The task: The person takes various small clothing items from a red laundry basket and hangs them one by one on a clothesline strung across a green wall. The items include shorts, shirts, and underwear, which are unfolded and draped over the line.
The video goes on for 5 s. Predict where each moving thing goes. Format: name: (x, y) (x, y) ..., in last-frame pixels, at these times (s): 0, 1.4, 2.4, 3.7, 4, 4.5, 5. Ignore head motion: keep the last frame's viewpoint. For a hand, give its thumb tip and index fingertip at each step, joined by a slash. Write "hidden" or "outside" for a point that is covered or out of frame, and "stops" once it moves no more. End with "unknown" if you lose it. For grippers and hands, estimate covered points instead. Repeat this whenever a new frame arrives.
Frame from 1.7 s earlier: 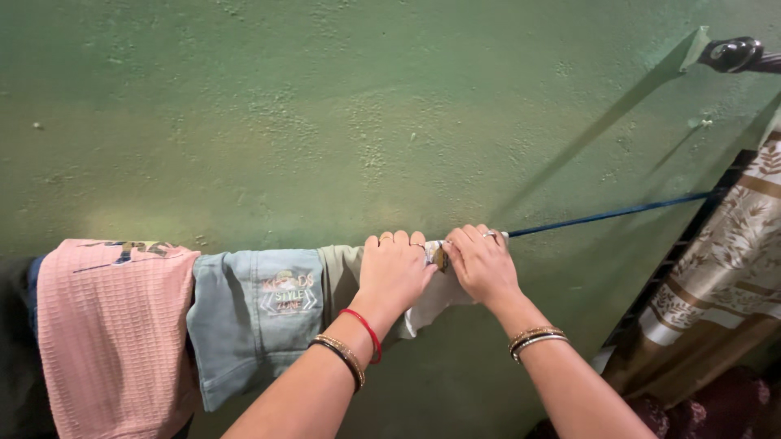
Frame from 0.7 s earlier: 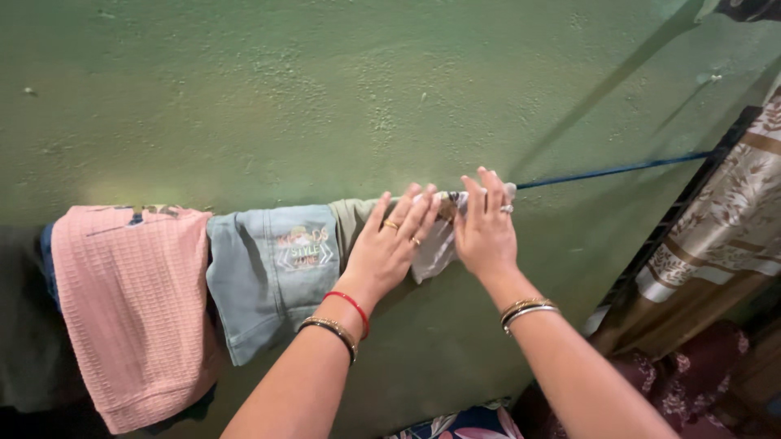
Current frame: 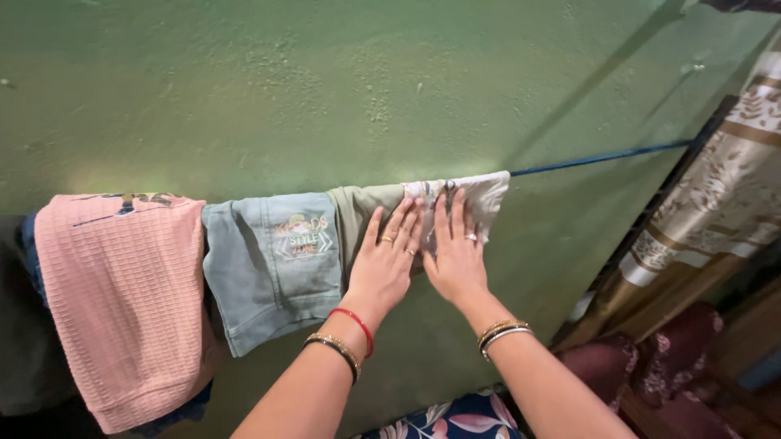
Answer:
left hand: (402, 253)/(419, 208) outside outside outside outside outside outside
right hand: (425, 252)/(444, 199) outside outside outside outside outside outside

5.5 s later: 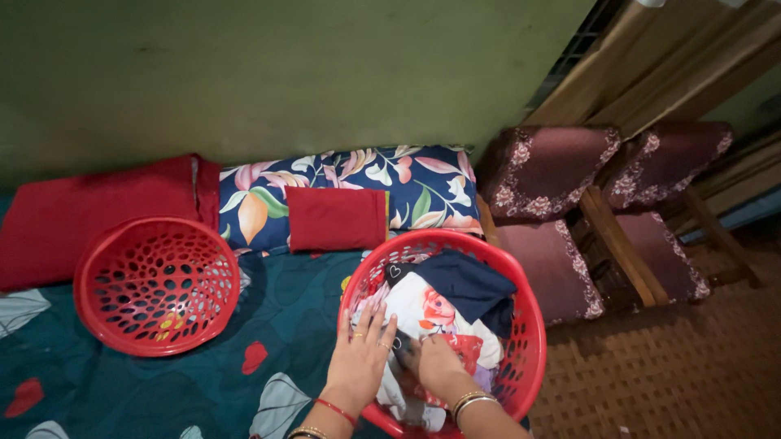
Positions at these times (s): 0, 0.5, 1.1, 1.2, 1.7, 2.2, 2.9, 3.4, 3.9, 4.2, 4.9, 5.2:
red floral shorts: (451, 362) (426, 357) (349, 300) (312, 283) (22, 230) outside outside outside outside outside outside outside
left hand: (381, 353)/(393, 313) (380, 335)/(401, 295) (304, 305)/(292, 274) (265, 312)/(250, 272) outside outside outside outside outside outside outside outside
right hand: (422, 389)/(412, 361) (418, 336)/(419, 325) (364, 297)/(362, 275) (345, 285)/(334, 264) (109, 192)/(115, 175) (69, 42)/outside outside outside outside outside outside outside

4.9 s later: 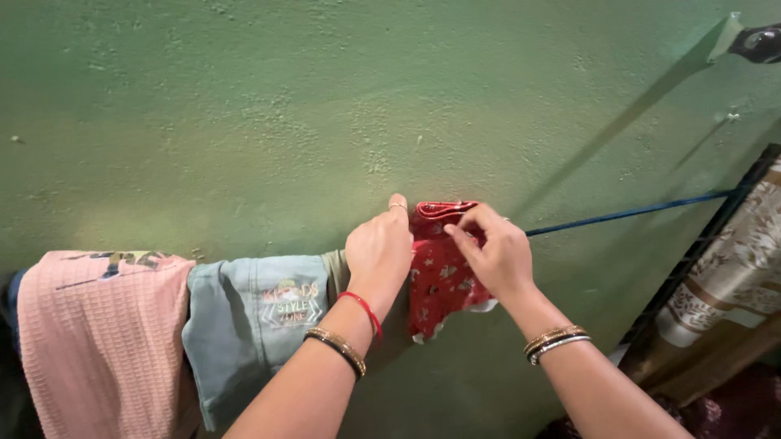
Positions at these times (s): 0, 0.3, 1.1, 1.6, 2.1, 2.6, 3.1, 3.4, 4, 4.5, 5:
red floral shorts: (442, 268) (443, 292) (437, 280) (444, 269) (457, 263) stops
left hand: (401, 226)/(397, 215) (423, 247)/(422, 239) (409, 250)/(395, 255) (398, 282)/(421, 242) (375, 383)/(404, 334) (319, 421)/(349, 369) outside outside outside outside outside
right hand: (453, 228)/(466, 232) (441, 244)/(455, 254) (455, 237)/(465, 247) (478, 270)/(476, 228) (424, 377)/(441, 319) (384, 438)/(406, 379) outside outside outside outside outside

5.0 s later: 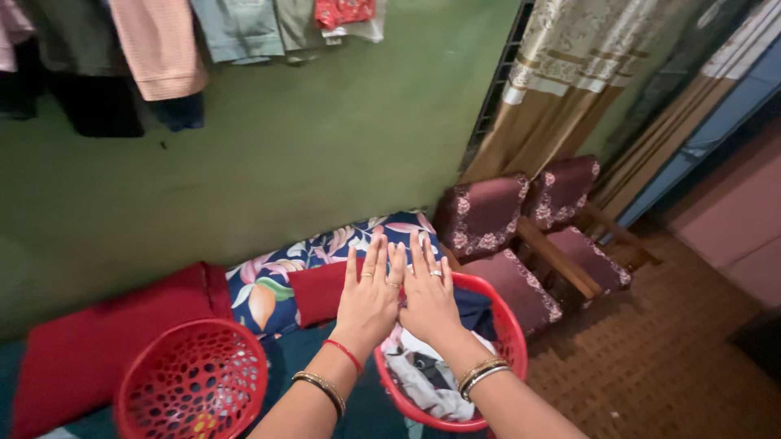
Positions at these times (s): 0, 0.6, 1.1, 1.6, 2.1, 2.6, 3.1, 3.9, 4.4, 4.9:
off-white small garment with tie string: hidden hidden (478, 343) (478, 343) (478, 343) (478, 343) (491, 338) (486, 332) (512, 314) (494, 301)
left hand: (392, 286)/(396, 245) (441, 287)/(448, 248) (445, 303)/(452, 264) (449, 342)/(453, 311) (439, 354)/(439, 332) (443, 359)/(440, 332) (442, 356)/(442, 335) (446, 364)/(440, 335) (508, 333)/(486, 293) (458, 279)/(461, 265)
right hand: (396, 302)/(402, 246) (437, 298)/(448, 249) (469, 304)/(464, 267) (487, 328)/(479, 317) (480, 349)/(473, 342) (469, 361)/(455, 346) (473, 363)/(463, 344) (496, 349)/(500, 341) (512, 308)/(509, 302) (487, 273)/(493, 271)

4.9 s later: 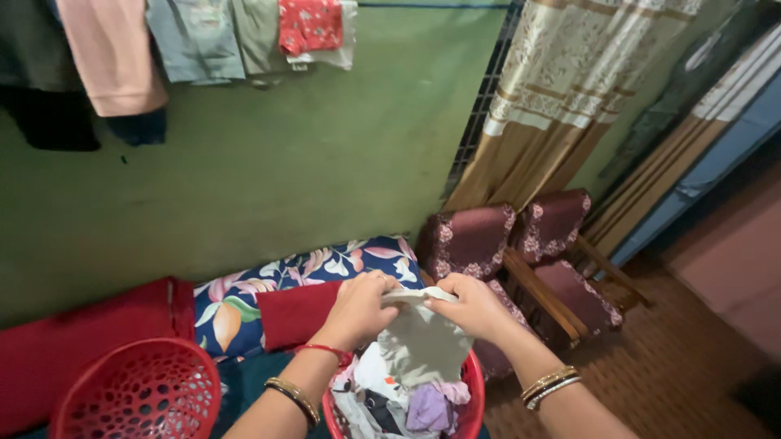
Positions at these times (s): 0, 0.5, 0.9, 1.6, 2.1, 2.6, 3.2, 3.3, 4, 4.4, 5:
off-white small garment with tie string: (422, 335) (374, 308) (348, 281) (270, 300) (240, 301) (235, 248) (237, 210) (240, 205) (219, 193) (259, 103) (330, 51)
left hand: (395, 310)/(400, 295) (361, 271)/(324, 218) (349, 300)/(352, 279) (258, 279)/(277, 259) (219, 263)/(239, 263) (203, 230)/(186, 185) (207, 189)/(206, 162) (210, 186)/(215, 157) (230, 148)/(244, 152) (228, 92)/(256, 80) (291, 46)/(306, 21)
right hand: (428, 304)/(436, 303) (397, 263)/(384, 264) (397, 222)/(373, 224) (343, 273)/(301, 299) (290, 270)/(288, 260) (274, 203)/(273, 204) (266, 184)/(273, 174) (264, 182)/(276, 173) (243, 169)/(246, 165) (256, 105)/(280, 101) (320, 71)/(340, 50)

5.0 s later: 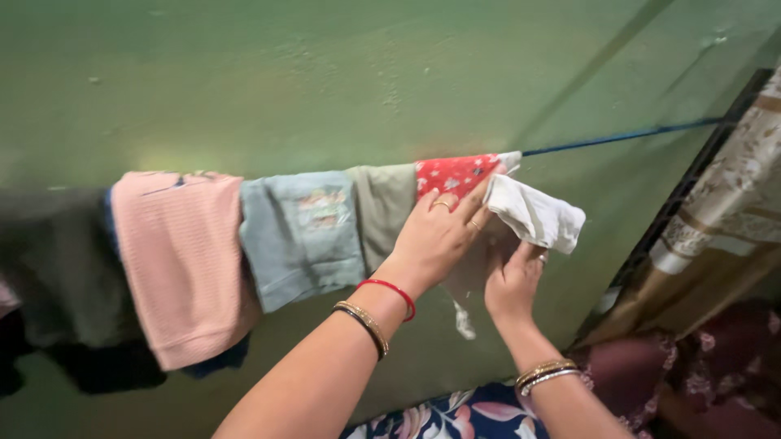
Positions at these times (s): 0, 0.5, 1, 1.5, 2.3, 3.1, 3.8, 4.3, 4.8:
off-white small garment with tie string: (519, 226) (531, 161) (519, 155) (531, 221) (508, 210) (522, 182) stops
left hand: (464, 227)/(495, 191) (488, 173)/(492, 144) (495, 159)/(494, 144) (504, 168)/(494, 168) (490, 181)/(487, 175) (453, 253)/(455, 196) (412, 322)/(415, 255) outside/(425, 370) outside
right hand: (493, 243)/(530, 216) (522, 182)/(555, 152) (525, 157)/(545, 143) (528, 157)/(544, 176) (523, 169)/(528, 159) (483, 234)/(505, 190) (480, 313)/(507, 259) outside/(537, 380) outside

